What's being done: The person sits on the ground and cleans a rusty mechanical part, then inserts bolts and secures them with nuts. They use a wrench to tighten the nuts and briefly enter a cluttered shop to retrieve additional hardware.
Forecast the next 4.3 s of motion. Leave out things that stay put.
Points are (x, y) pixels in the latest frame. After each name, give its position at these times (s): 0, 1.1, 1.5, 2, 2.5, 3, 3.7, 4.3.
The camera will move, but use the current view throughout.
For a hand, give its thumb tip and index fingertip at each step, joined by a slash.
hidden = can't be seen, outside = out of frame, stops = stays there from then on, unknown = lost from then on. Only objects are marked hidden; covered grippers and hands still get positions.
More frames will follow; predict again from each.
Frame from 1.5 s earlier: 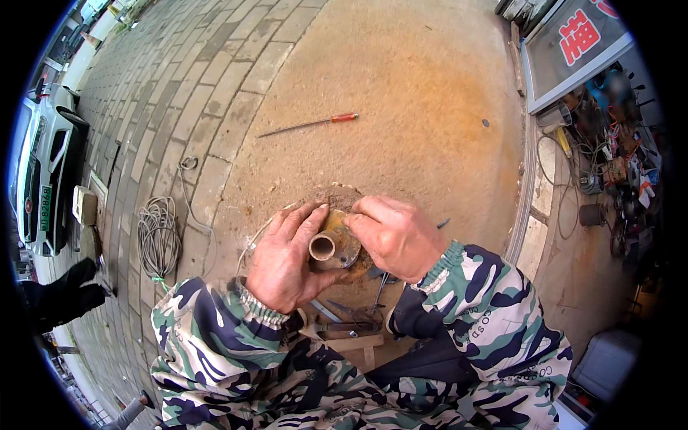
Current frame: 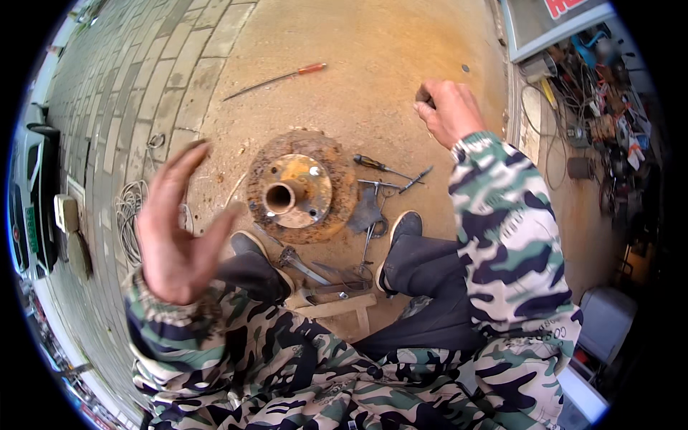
gray rubber sheet: (367, 211) (334, 256) (312, 293) stops
small steel bolt: hidden hidden hidden hidden hidden (356, 199) (342, 205) (338, 208)
left hand: (233, 206)/(202, 141) (136, 256)/(120, 221) (135, 264)/(119, 228) (153, 267)/(133, 232) (196, 238)/(177, 208) (296, 232)/(245, 153) (319, 225)/(278, 149) (311, 234)/(263, 148)
right hand: (416, 107)/(423, 104) (344, 256)/(348, 249) (366, 240)/(370, 238) (328, 257)/(325, 251) (396, 177)/(392, 173) (358, 207)/(360, 189) (350, 210)/(352, 194) (347, 216)/(345, 198)

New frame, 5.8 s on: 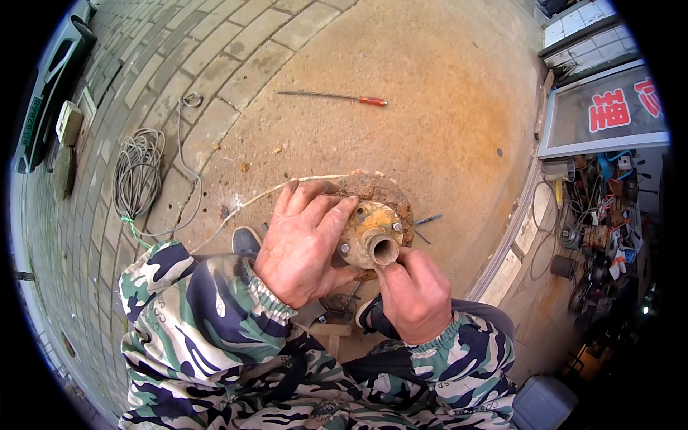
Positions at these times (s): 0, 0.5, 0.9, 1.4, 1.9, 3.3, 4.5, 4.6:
left hand: (351, 268)/(354, 198) (363, 271)/(362, 197) (362, 270)/(359, 196) (363, 265)/(360, 198) stops
right hand: (387, 276)/(385, 258) (390, 271)/(391, 263) (385, 269)/(389, 260) (385, 269)/(392, 261) (395, 272)/(396, 271) (387, 267)/(391, 256) (383, 268)/(397, 266) (380, 268)/(396, 265)

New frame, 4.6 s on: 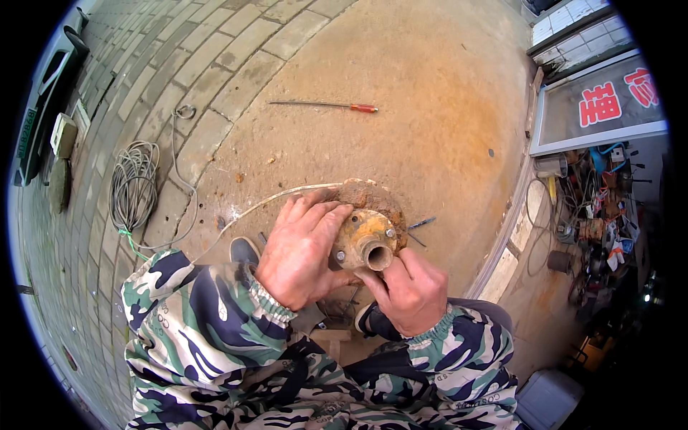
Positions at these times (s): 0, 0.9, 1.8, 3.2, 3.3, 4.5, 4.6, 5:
left hand: (351, 267)/(349, 205) (339, 217)/(330, 216) (344, 214)/(335, 213) (243, 116)/(253, 108) (221, 106)/(230, 95) (289, 289)/(283, 283) (304, 306)/(301, 300) (314, 304)/(314, 297)
right hand: (369, 271)/(384, 267) (391, 232)/(389, 224) (387, 243)/(387, 212) (383, 266)/(405, 202) (400, 260)/(426, 199) (517, 236)/(525, 211) (509, 239)/(518, 214) (500, 243)/(510, 227)

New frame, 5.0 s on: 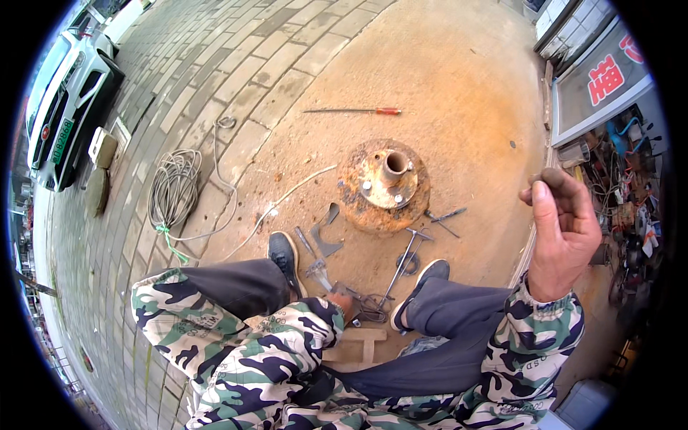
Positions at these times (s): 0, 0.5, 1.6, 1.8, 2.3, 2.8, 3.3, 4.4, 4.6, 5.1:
left hand: (347, 309)/(347, 302) (370, 288)/(361, 282) (358, 204)/(366, 184) (357, 204)/(361, 185) (360, 202)/(360, 189) (371, 204)/(361, 193) (368, 209)/(367, 199) (319, 309)/(319, 285) (305, 326)/(305, 309) (364, 362)/(344, 340)
right hand: (537, 185)/(544, 170) (538, 185)/(543, 174) (400, 219)/(400, 208) (396, 221)/(400, 218) (397, 214)/(403, 210) (401, 213)/(413, 214) (403, 213)/(414, 212) (422, 303)/(430, 292) (441, 279)/(446, 273) (429, 290)/(436, 292)

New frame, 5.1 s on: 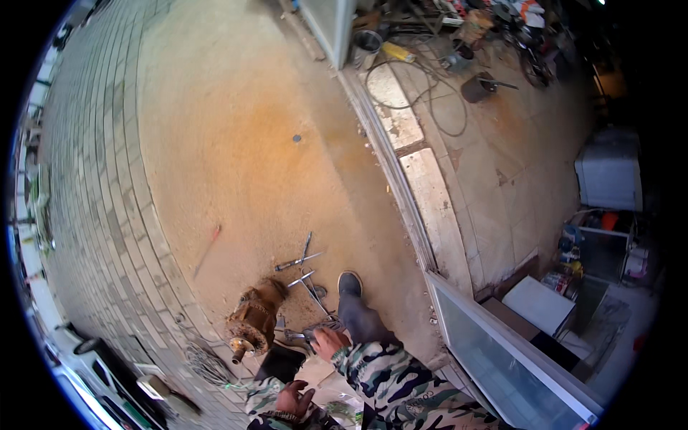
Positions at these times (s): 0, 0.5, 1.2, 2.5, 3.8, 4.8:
left hand: (312, 391)/(304, 384) (274, 338)/(268, 340) (383, 149)/(358, 157) (500, 204)/(500, 211) (469, 69)/(449, 64) (464, 40)/(455, 42)
right hand: (311, 342)/(318, 335) (436, 329)/(437, 332) (501, 176)/(498, 193) (521, 110)/(516, 101) (501, 75)/(492, 62) (491, 55)/(485, 48)

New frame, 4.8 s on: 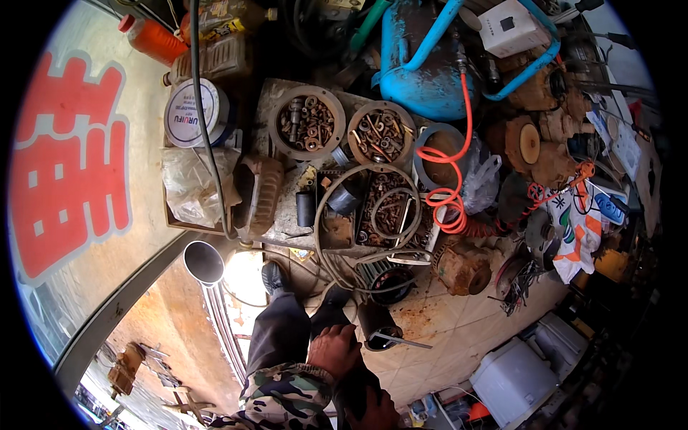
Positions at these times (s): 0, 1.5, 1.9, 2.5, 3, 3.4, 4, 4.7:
left hand: (361, 346)/(354, 328) (356, 335)/(348, 316) (355, 333)/(346, 311) (354, 330)/(344, 308) stops
right hand: (345, 408)/(372, 379) (361, 299)/(367, 290) (341, 117)/(344, 116) (337, 122)/(339, 114) (340, 123)/(341, 116) (339, 121)/(339, 112) (337, 128)/(335, 120) (337, 123)/(334, 113)

